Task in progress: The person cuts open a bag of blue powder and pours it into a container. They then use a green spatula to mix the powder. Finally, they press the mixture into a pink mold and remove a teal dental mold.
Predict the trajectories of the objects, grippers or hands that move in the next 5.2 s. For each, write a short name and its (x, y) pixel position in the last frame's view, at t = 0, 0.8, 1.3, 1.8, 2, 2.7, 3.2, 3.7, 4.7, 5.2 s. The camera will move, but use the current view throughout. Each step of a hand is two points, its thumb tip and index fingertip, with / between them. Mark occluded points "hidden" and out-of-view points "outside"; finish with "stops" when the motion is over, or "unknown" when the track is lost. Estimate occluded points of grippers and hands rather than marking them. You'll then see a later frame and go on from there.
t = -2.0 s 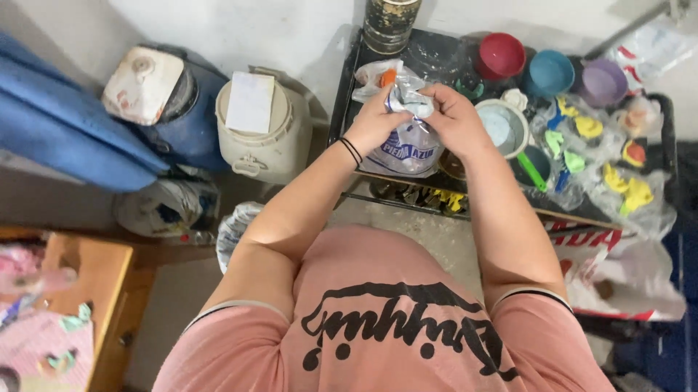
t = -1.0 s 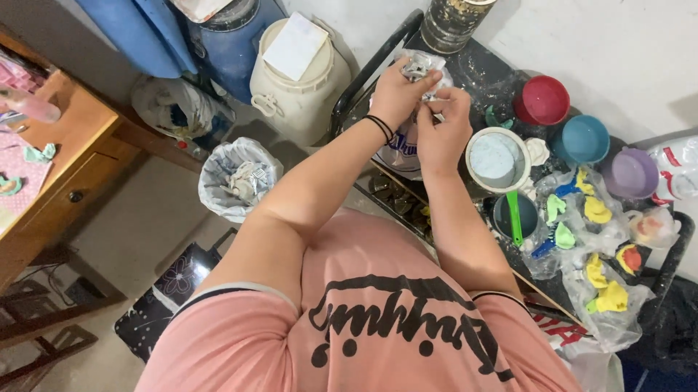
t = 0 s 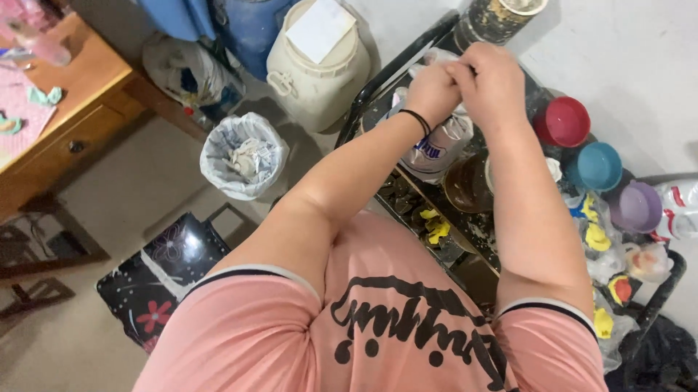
silver powder bag with blue print: (438, 142) (444, 116) (430, 115) (435, 123) (444, 118) (423, 130) (426, 128) (438, 114) hidden hidden
left hand: (457, 82)/(449, 95) (464, 83)/(451, 33) (434, 116)/(422, 55) (462, 90)/(438, 88) (473, 81)/(448, 79) (445, 105)/(423, 104) (445, 119)/(442, 80) (443, 133)/(434, 59) (7, 232)/(38, 240) outside
right hand: (453, 59)/(461, 82) (509, 84)/(522, 56) (432, 90)/(457, 58) (473, 84)/(473, 96) (485, 75)/(486, 87) (458, 98)/(455, 109) (450, 104)/(456, 83) (458, 107)/(536, 37) (155, 143)/(168, 143) (13, 250)/outside

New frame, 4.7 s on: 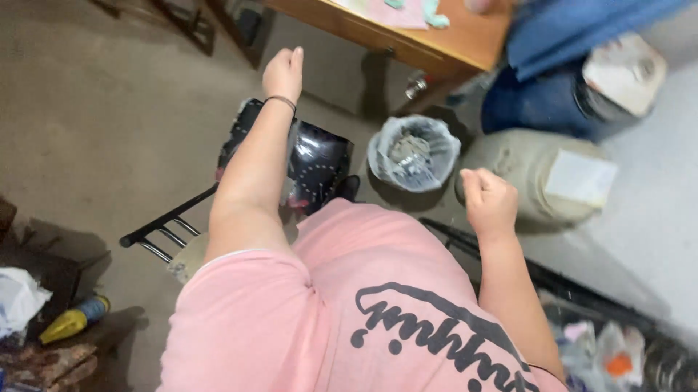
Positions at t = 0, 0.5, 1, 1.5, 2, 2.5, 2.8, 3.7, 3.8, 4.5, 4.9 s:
wooden drawer of tools: hidden outside (227, 27) (231, 39) (235, 47) (231, 48) (230, 46) (229, 44) (230, 44) (250, 5) hidden
tan rubber band: hidden hidden hidden hidden hidden hidden hidden (213, 41) (213, 34) (403, 53) (572, 247)
left hand: (298, 49)/(297, 71) (257, 16)/outside (230, 90)/(227, 89) (229, 109)/(225, 106) (226, 114)/(224, 113) (222, 115)/(222, 117) (220, 118)/(223, 118) (223, 119)/(226, 118) (224, 118)/(227, 118) (265, 41)/(259, 34) (356, 84)/(338, 62)
right hand: (468, 175)/(471, 183) (305, 91)/(292, 70) (284, 69)/(278, 61) (256, 67)/(255, 66) (263, 68)/(261, 64) (250, 69)/(249, 67) (222, 72)/(222, 59) (218, 39)/(217, 38) (212, 29)/(213, 27) (440, 41)/(438, 30) (569, 245)/(578, 255)

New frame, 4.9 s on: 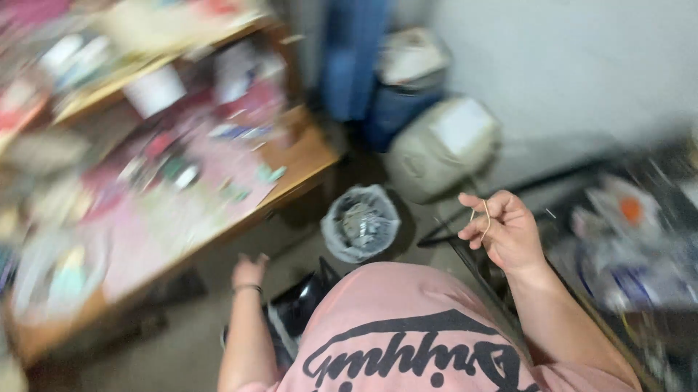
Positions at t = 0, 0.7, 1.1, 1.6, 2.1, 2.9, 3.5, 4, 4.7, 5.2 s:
silver powder bag with blue print: (627, 278) (627, 278) (622, 261) (619, 268) (602, 262) (599, 267) (615, 266) stops
tan rubber band: (481, 219) outside outside outside outside (674, 241) (690, 238) (691, 230) outside outside
left hand: (265, 252)/(240, 253) (670, 277)/(672, 238) (680, 266)/(685, 250) outside outside (668, 245)/(646, 237) (666, 203)/(677, 216) outside outside outside
right hand: (478, 220)/(490, 220) outside outside (679, 262)/outside (655, 241)/(673, 235) (660, 238)/(668, 235) outside outside outside outside

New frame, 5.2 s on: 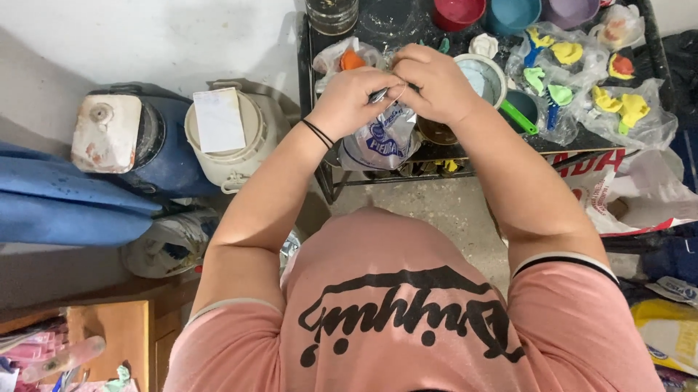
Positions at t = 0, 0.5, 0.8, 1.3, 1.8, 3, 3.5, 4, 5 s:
silver powder bag with blue print: (381, 132) (379, 130) (381, 130) (380, 132) (377, 135) (382, 128) (382, 121) (251, 137) (200, 110)
tan rubber band: (395, 99) (401, 101) (409, 95) (397, 73) (371, 86) hidden hidden hidden hidden
left hand: (391, 97)/(392, 97) (388, 98)/(390, 88) (381, 95)/(384, 82) (375, 99)/(379, 95) (385, 99)/(366, 90) (397, 108)/(402, 80) (386, 78)/(394, 89) (179, 80)/(204, 98) (179, 86)/(188, 97)
right hand: (391, 89)/(399, 81) (416, 96)/(411, 114) (426, 89)/(442, 110) (392, 68)/(396, 48) (367, 113)/(364, 97) (429, 85)/(432, 48) (443, 111)/(454, 89) (411, 119)/(417, 100) (368, 131)/(372, 112)

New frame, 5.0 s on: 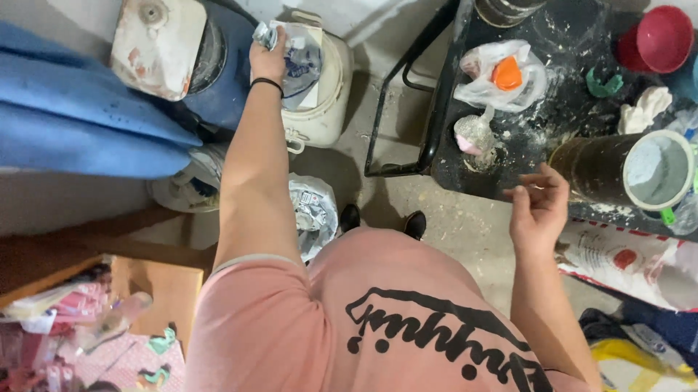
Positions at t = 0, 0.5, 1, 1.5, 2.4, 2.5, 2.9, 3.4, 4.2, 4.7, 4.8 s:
tall container of blue powder: (627, 171) (627, 171) (627, 171) (627, 171) (653, 185) (657, 185) (667, 193) (676, 192) (678, 187) (675, 193) (679, 195)
green-handled spatula: (670, 216) (670, 216) (670, 216) (684, 186) outside outside outside outside outside outside outside
left hand: (279, 28)/(280, 41) (296, 81)/(268, 81) (347, 108)/(354, 126) (652, 220)/(641, 174) (656, 230)/(655, 194) (656, 228)/(662, 192) (657, 232)/(673, 194) (670, 229)/(686, 200) (672, 225)/(682, 200) (669, 233)/(685, 211) (673, 235)/(690, 212)
right hand: (523, 189)/(541, 171) (561, 234)/(574, 221) (629, 279)/(621, 272) (665, 196)/(673, 194) outside outside outside outside outside outside outside

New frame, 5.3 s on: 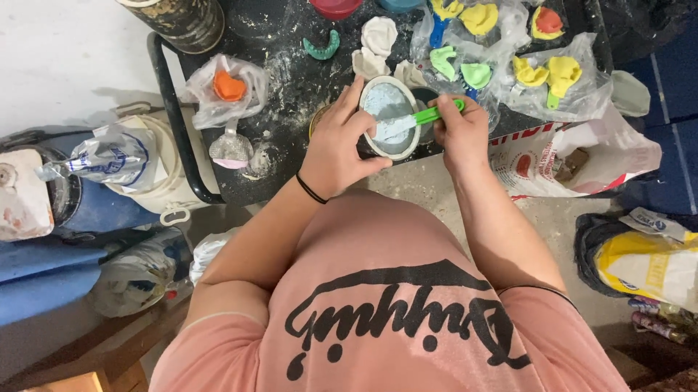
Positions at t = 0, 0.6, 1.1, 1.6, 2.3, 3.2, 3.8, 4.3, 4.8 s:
green-handled spatula: (421, 117) (454, 107) (410, 110) (420, 119) (456, 106) (419, 119) (455, 104) (439, 118) (462, 102)
left hand: (389, 159)/(367, 136) (374, 153)/(349, 134) (392, 163)/(371, 141) (388, 163)/(369, 143) (374, 154)/(346, 135) (392, 167)/(373, 146) (383, 159)/(358, 142) (374, 158)/(348, 139) (381, 161)/(357, 141)
right hand: (444, 95)/(432, 103) (465, 103)/(465, 101) (409, 115)/(409, 107) (439, 99)/(429, 106) (475, 95)/(472, 96) (431, 103)/(423, 108) (492, 83)/(478, 95) (438, 117)/(441, 111) (477, 96)/(473, 92)

